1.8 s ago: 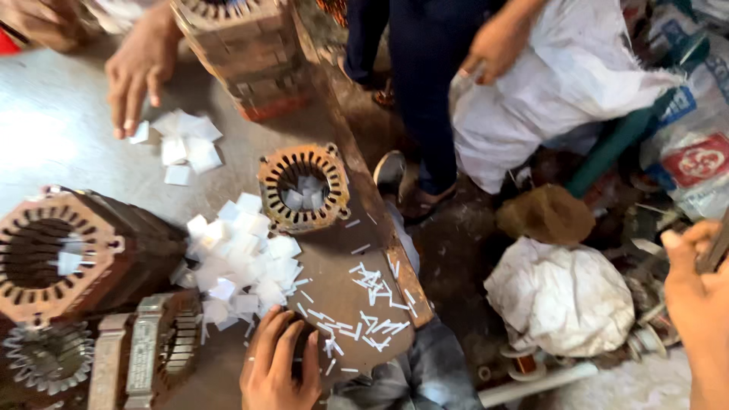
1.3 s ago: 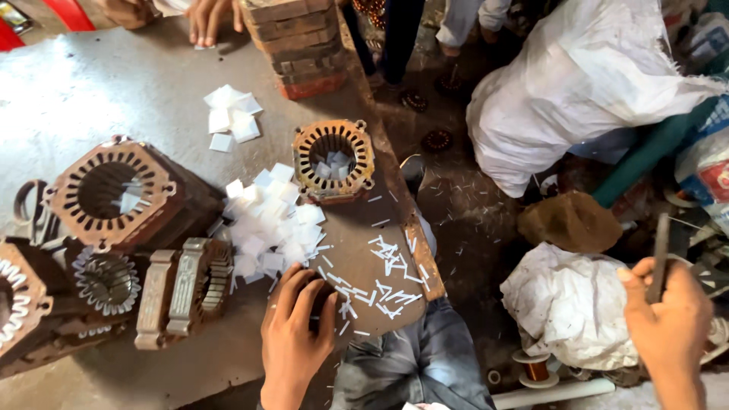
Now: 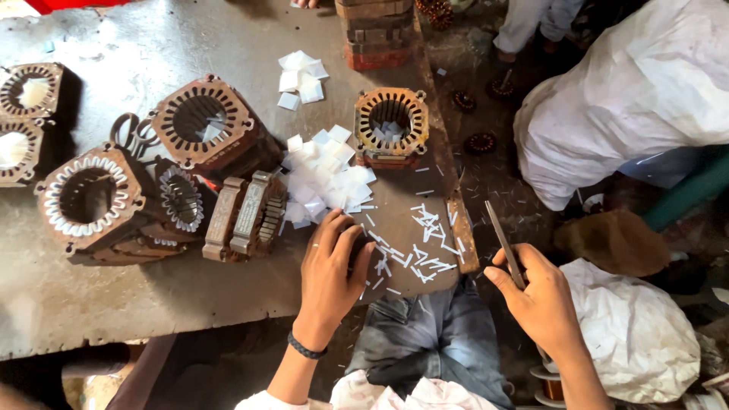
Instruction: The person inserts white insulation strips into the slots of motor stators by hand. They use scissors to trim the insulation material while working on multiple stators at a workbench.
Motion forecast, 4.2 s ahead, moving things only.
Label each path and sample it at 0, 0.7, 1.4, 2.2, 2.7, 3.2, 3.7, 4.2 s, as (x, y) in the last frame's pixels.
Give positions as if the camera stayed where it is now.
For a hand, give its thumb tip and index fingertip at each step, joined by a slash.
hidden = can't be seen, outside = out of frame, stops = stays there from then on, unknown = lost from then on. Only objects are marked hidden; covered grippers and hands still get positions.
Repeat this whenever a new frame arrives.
large dark metal scissors: (511, 262) (449, 235) (432, 218) stops
left hand: (369, 245)/(360, 229) (379, 247)/(369, 229) (393, 228)/(386, 209) (411, 155)/(395, 119) (412, 145)/(402, 122) (406, 146)/(400, 124) (403, 146)/(399, 124) (375, 172)/(369, 153)
right hand: (488, 270)/(502, 264) (443, 239)/(458, 205) (430, 118)/(424, 118) (430, 113)/(425, 104) (434, 116)/(427, 106) (435, 124)/(430, 107) (441, 122)/(439, 105) (415, 113)/(410, 100)

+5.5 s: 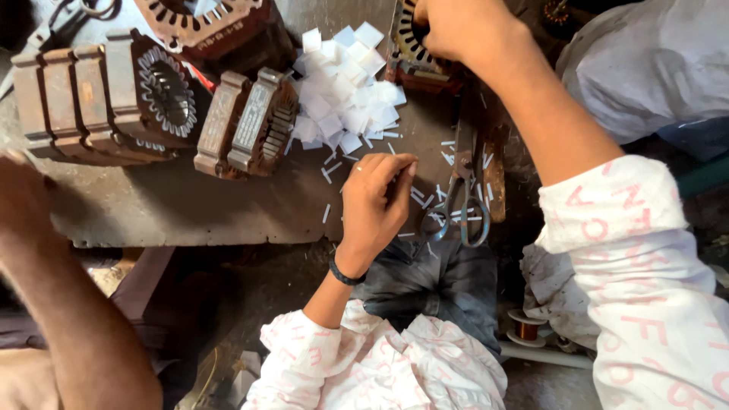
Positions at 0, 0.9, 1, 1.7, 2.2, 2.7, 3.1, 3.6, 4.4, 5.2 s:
bunch of white insulation squares: hidden hidden hidden hidden hidden hidden (428, 44) (442, 4) (398, 113) (396, 97)
left hand: (410, 166)/(412, 160) (409, 170)/(410, 163) (410, 169)/(411, 163) (410, 171)/(412, 163) (413, 171)/(414, 165) (412, 172)/(413, 164) (417, 173)/(416, 145) (401, 131)/(377, 92) (354, 141)/(359, 103) (391, 153)/(389, 118)
right hand: (436, 37)/(421, 22) (453, 41)/(442, 35) (453, 41)/(443, 37) (454, 44)/(431, 37) (456, 41)/(426, 35) (445, 38)/(424, 31) (437, 37)/(425, 19) outside (406, 114)/(403, 99) (455, 63)/(447, 52)

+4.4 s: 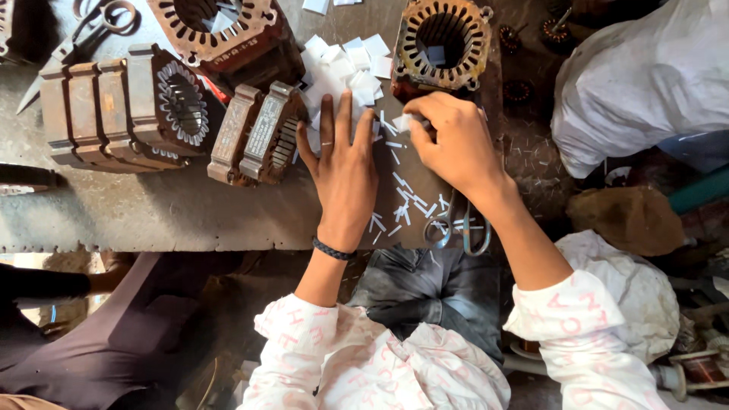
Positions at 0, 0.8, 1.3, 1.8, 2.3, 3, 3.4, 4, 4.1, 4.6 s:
bunch of white insulation squares: (403, 122) (402, 107) (402, 107) (402, 107) (402, 107) (402, 107) hidden hidden hidden hidden
left hand: (360, 148)/(366, 112) (396, 160)/(395, 127) (399, 157)/(389, 125) (402, 159)/(390, 125) (404, 160)/(391, 125) (403, 158)/(390, 123) (400, 153)/(386, 123) (394, 151)/(383, 130) (394, 151)/(384, 129) (380, 148)/(377, 128)
right hand: (411, 123)/(409, 109) (458, 75)/(451, 65) (456, 56)/(422, 42) (449, 58)/(430, 45) (445, 56)/(425, 43) (449, 57)/(436, 49) unknown

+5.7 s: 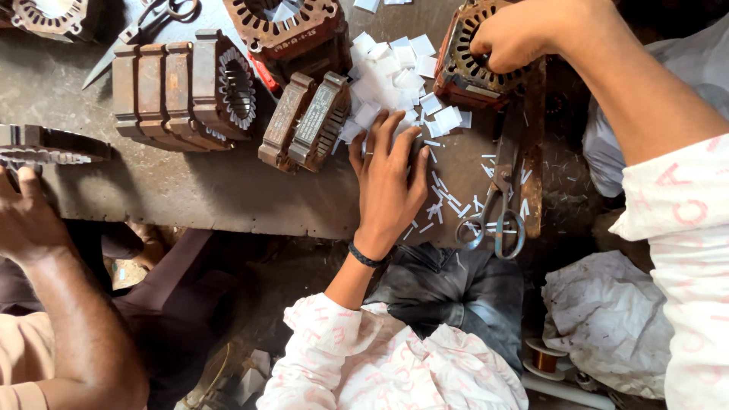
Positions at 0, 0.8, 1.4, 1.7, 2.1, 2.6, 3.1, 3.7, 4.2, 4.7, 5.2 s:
bunch of white insulation squares: hidden hidden hidden (498, 53) (423, 108) (430, 118) (430, 118) (430, 118) hidden hidden hidden
left hand: (422, 153)/(417, 131) (422, 155)/(416, 132) (423, 158)/(416, 132) (423, 159)/(415, 129) (430, 155)/(409, 116) (431, 156)/(409, 119) (432, 155)/(410, 118) (431, 151)/(412, 119) (433, 149)/(415, 117) stops
right hand: (507, 57)/(489, 57) (508, 67)/(482, 62) (504, 65)/(482, 60) (499, 46)/(485, 37) (441, 107)/(429, 96) (458, 101)/(453, 91) (501, 54)/(502, 42) (503, 62)/(495, 48) (503, 71)/(504, 50) (513, 64)/(515, 43) (509, 65)/(508, 42)

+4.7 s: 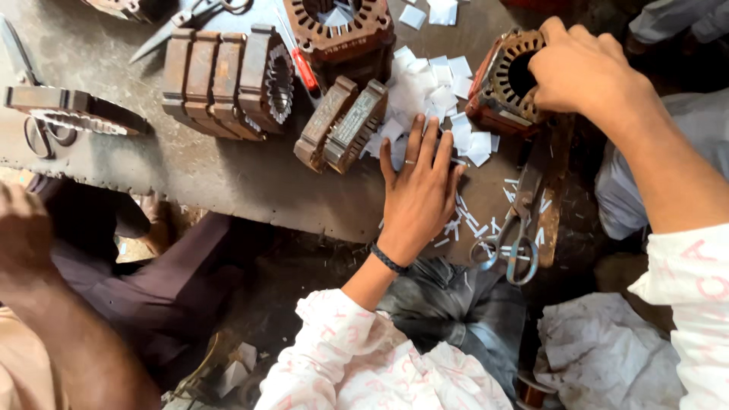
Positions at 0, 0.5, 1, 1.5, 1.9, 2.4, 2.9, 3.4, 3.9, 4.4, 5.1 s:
yellowish rusty stator core: (519, 75) (519, 75) (519, 75) (519, 75) (519, 75) (531, 79) (531, 74) (534, 75) (576, 56) (547, 44) hidden
right hand: (544, 102)/(548, 83) (539, 102)/(541, 81) (528, 88)/(525, 75) (484, 105)/(500, 99) (535, 81)/(533, 73) (497, 136)/(522, 111) (501, 129)/(532, 111) (500, 127)/(529, 107) (557, 66)/(556, 51) (541, 68)/(546, 60) (516, 85)/(524, 74)

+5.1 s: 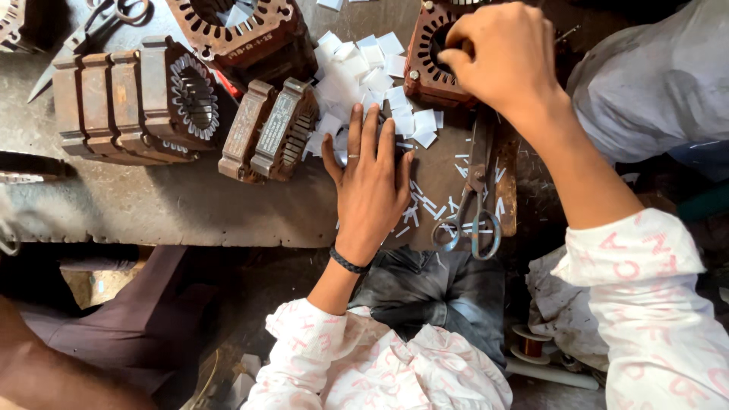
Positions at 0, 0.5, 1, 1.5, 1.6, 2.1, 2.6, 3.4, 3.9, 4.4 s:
white insulation square: hidden hidden hidden hidden hidden (455, 37) (407, 122) stops
white insulation square: hidden hidden hidden hidden hidden (444, 54) (444, 54) (444, 54) (450, 44) (456, 35)
left hand: (407, 155)/(385, 123) (406, 155)/(384, 122) (406, 155)/(386, 122) (408, 153)/(386, 120) (408, 154)/(387, 121) (410, 155)/(388, 122) (389, 152)/(378, 127) (398, 150)/(394, 148) (408, 148)/(398, 138) (397, 148)/(392, 140)
right hand: (448, 47)/(454, 33) (445, 50)/(445, 35) (452, 54)/(455, 41) (448, 46)/(449, 34) (448, 50)/(446, 37) (461, 44)/(469, 35) (416, 122)/(413, 108) (482, 51)/(484, 44) (449, 48)/(448, 38) (471, 41)/(469, 29)

